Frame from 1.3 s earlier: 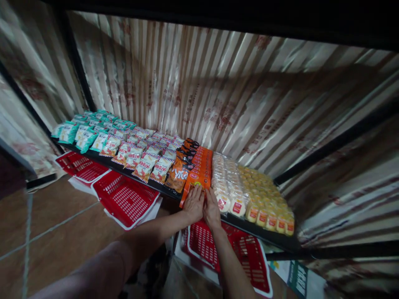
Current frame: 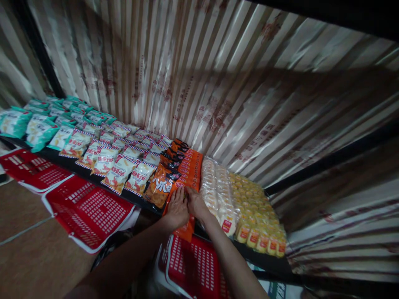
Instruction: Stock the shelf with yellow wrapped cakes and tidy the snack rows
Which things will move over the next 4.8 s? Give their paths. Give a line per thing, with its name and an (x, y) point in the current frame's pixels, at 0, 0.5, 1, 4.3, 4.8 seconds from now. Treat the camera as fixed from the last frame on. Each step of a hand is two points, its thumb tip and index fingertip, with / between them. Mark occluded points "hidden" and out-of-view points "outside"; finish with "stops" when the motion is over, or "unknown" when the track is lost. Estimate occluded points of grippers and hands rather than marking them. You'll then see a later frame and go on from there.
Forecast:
left hand: (189, 209)/(187, 193) (191, 205)/(192, 193) (192, 204)/(192, 192) (189, 193)/(185, 181) (188, 191)/(184, 179)
right hand: (188, 197)/(184, 186) (183, 182)/(184, 175) (185, 177)/(185, 170) unknown

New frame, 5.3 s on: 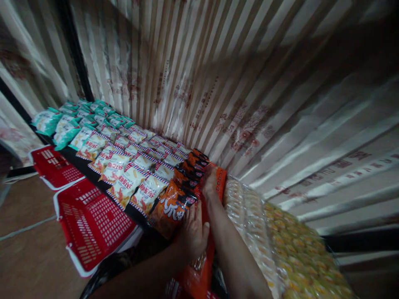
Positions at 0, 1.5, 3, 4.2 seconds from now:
flat orange snack packet: (198, 262) (194, 252) (190, 243) (190, 243)
white snack bag with striped edges: (147, 194) (147, 194) (147, 187) (151, 187)
white snack bag with striped edges: (126, 186) (126, 186) (127, 178) (130, 176)
left hand: (205, 225)/(200, 204) (151, 243)/(161, 219) (120, 199)/(125, 182) (112, 195)/(126, 190)
right hand: (216, 169)/(204, 163) (188, 232)/(190, 215) (121, 210)/(130, 195) (129, 198)/(142, 190)

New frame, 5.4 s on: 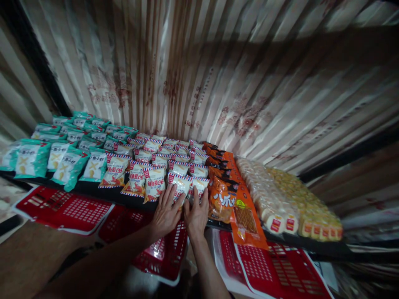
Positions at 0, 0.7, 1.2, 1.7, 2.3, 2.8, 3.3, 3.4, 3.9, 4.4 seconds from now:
left hand: (177, 209)/(185, 194) (178, 204)/(185, 190) (182, 206)/(186, 192) (182, 206)/(186, 193) (180, 206)/(185, 193) (167, 206)/(170, 189) (157, 194)/(156, 177) (155, 193)/(156, 176) (160, 190)/(157, 174) (163, 189)/(160, 172)
right hand: (188, 200)/(195, 187) (190, 195)/(199, 185) (189, 198)/(200, 188) (188, 200)/(198, 189) (185, 202)/(190, 189) (181, 201)/(184, 189) (180, 201)/(183, 189) (180, 200)/(184, 189) (178, 200)/(183, 188) (174, 201)/(184, 188)

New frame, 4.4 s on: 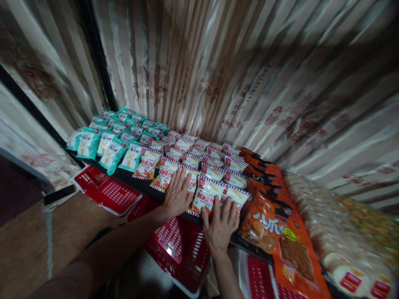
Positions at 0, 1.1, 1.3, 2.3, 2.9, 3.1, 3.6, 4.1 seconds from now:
left hand: (192, 192)/(191, 174) (200, 212)/(210, 199) (201, 213)/(211, 199) (204, 214)/(212, 200) (203, 214)/(211, 200) (202, 214)/(210, 200) (195, 202)/(201, 189) (189, 193)/(194, 181)
right hand: (203, 208)/(218, 197) (205, 209)/(218, 197) (205, 209)/(219, 197) (217, 211)/(232, 201) (212, 212)/(226, 201) (210, 212)/(221, 200) stops

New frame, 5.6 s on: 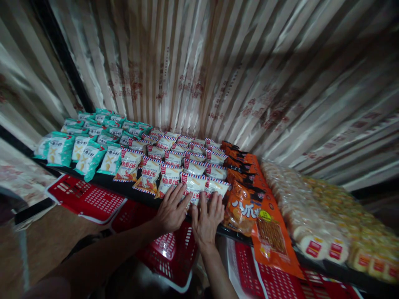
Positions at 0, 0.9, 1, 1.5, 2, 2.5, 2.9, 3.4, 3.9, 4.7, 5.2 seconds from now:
left hand: (185, 209)/(192, 195) (186, 210)/(193, 195) (186, 210)/(192, 195) (173, 192)/(178, 179) (174, 193)/(178, 179) (186, 208)/(193, 195) (186, 207)/(193, 195) (186, 208)/(194, 196) (179, 203)/(185, 189) (153, 182)/(151, 169) (154, 183)/(152, 168)
right hand: (195, 205)/(205, 193) (193, 204)/(200, 192) (194, 204)/(199, 191) (193, 204)/(199, 191) (193, 203)/(199, 190) (193, 203)/(199, 190) (196, 205)/(206, 192) (197, 206)/(206, 194) (190, 206)/(196, 194) (188, 206)/(195, 194) (185, 206)/(193, 194)

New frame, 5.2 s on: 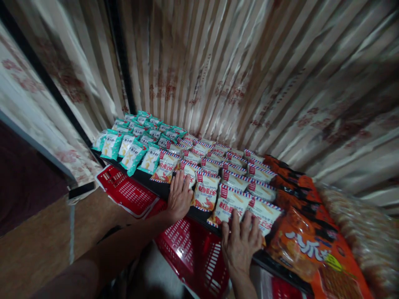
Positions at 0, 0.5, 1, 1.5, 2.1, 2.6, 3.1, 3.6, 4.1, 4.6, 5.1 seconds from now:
left hand: (190, 191)/(190, 175) (173, 177)/(170, 163) (177, 178)/(173, 165) (186, 188)/(188, 174) (204, 205)/(209, 189) (207, 209)/(212, 190) (134, 179)/(141, 164) (120, 178)/(130, 162) (117, 177)/(129, 162) (117, 171)/(127, 160) (120, 168)/(129, 158)

